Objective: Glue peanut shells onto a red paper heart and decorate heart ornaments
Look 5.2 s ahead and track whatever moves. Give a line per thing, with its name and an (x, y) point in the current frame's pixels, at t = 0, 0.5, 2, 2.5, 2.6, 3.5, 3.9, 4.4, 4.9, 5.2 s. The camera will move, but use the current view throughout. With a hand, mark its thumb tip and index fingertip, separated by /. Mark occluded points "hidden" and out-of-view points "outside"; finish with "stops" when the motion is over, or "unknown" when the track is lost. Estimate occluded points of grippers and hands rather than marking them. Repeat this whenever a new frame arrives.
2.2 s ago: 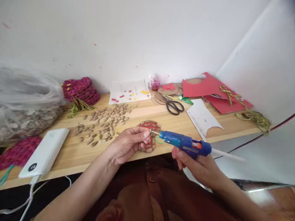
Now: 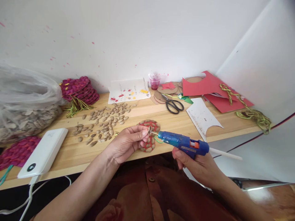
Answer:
blue hot glue gun: (184, 143) (184, 143) (179, 119) (171, 118) stops
left hand: (150, 131)/(146, 137) (151, 130)/(146, 135) (146, 126)/(148, 128) (146, 126)/(148, 128) (146, 125)/(148, 127) (145, 125)/(147, 129) (145, 125)/(147, 129) (144, 124)/(148, 126) (139, 130)/(149, 126) (142, 132)/(151, 127)
right hand: (175, 151)/(175, 160) (175, 151)/(175, 161) (171, 131)/(170, 133) (165, 128)/(163, 125) (165, 128)/(163, 126) (163, 129)/(160, 125) (163, 129)/(160, 124) (163, 129)/(160, 125) (163, 129)/(162, 129) (163, 128)/(160, 126)

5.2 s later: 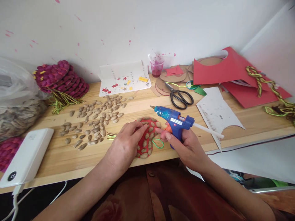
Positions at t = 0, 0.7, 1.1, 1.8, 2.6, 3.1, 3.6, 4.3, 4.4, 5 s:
blue hot glue gun: (175, 120) (175, 120) (174, 120) (174, 121) (174, 121) (174, 121) (264, 115) (205, 122) (202, 122) (196, 119)
left hand: (138, 135)/(151, 127) (142, 135)/(151, 129) (145, 137)/(150, 129) (146, 138)/(151, 129) (145, 123)/(149, 125) (146, 124)/(148, 127) stops
right hand: (165, 133)/(161, 128) (165, 134)/(164, 136) (164, 134)/(163, 139) (165, 135)/(160, 125) (164, 134)/(161, 129) (164, 134)/(163, 137) (238, 119)/(234, 117) (187, 129)/(188, 124) (185, 129)/(187, 124) (178, 125)/(182, 122)

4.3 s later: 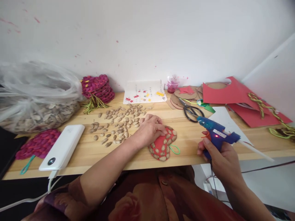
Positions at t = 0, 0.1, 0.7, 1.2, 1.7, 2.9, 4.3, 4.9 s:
blue hot glue gun: (218, 133) (216, 133) (210, 130) (211, 132) (210, 133) (212, 133) (210, 133) (211, 136)
left hand: (164, 132)/(166, 135) (164, 133)/(166, 135) (165, 133)/(166, 134) (165, 133)/(166, 133) (164, 132)/(167, 134) (166, 132)/(167, 134) (163, 132)/(166, 134) (154, 131)/(170, 127)
right hand: (203, 138)/(202, 134) (202, 137)/(201, 134) (195, 134)/(196, 133) (195, 135)/(197, 133) (194, 135)/(197, 133) (195, 137)/(197, 133) stops

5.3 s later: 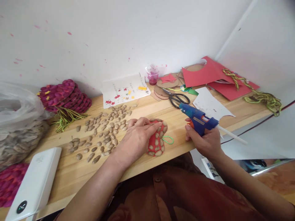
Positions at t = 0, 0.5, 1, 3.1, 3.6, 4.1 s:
left hand: (155, 132)/(164, 127) (161, 134)/(164, 127) (113, 114)/(128, 105) (106, 95)/(107, 88) (112, 95)/(111, 89) (110, 102)/(108, 93)
right hand: (185, 126)/(185, 121) (186, 125)/(186, 122) (186, 126)/(186, 127) stops

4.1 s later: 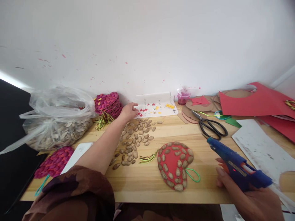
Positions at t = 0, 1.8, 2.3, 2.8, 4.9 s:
left hand: (138, 113)/(138, 106) (142, 108)/(144, 102) (144, 110)/(145, 105) (140, 109)/(143, 104) (135, 111)/(138, 103)

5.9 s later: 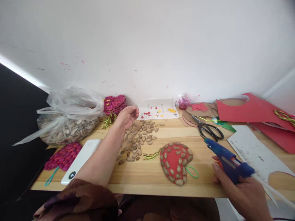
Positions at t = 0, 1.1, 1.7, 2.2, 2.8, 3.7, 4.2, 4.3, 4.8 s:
blue hot glue gun: (229, 161) (228, 163) (229, 164) (228, 163) (228, 161) (214, 171) (212, 172) (212, 173) (207, 174)
tiny red star: hidden hidden (148, 106) (146, 104) (141, 114) (186, 195) (185, 198) (184, 198) (179, 197)
left hand: (136, 106)/(134, 110) (141, 118)/(143, 109) (151, 109)/(151, 104) (148, 101)/(143, 103) (141, 106)/(139, 111) (190, 191)/(190, 191) (190, 199)/(188, 199) (189, 197)/(187, 201) (185, 197)/(181, 207)
right hand: (214, 165)/(215, 168) (213, 166)/(213, 166) (213, 166)/(213, 162) (212, 165)/(212, 163) (214, 162)/(213, 161) (191, 196)/(189, 177) (186, 199)/(184, 188) (185, 200)/(183, 187) (180, 200)/(178, 190)

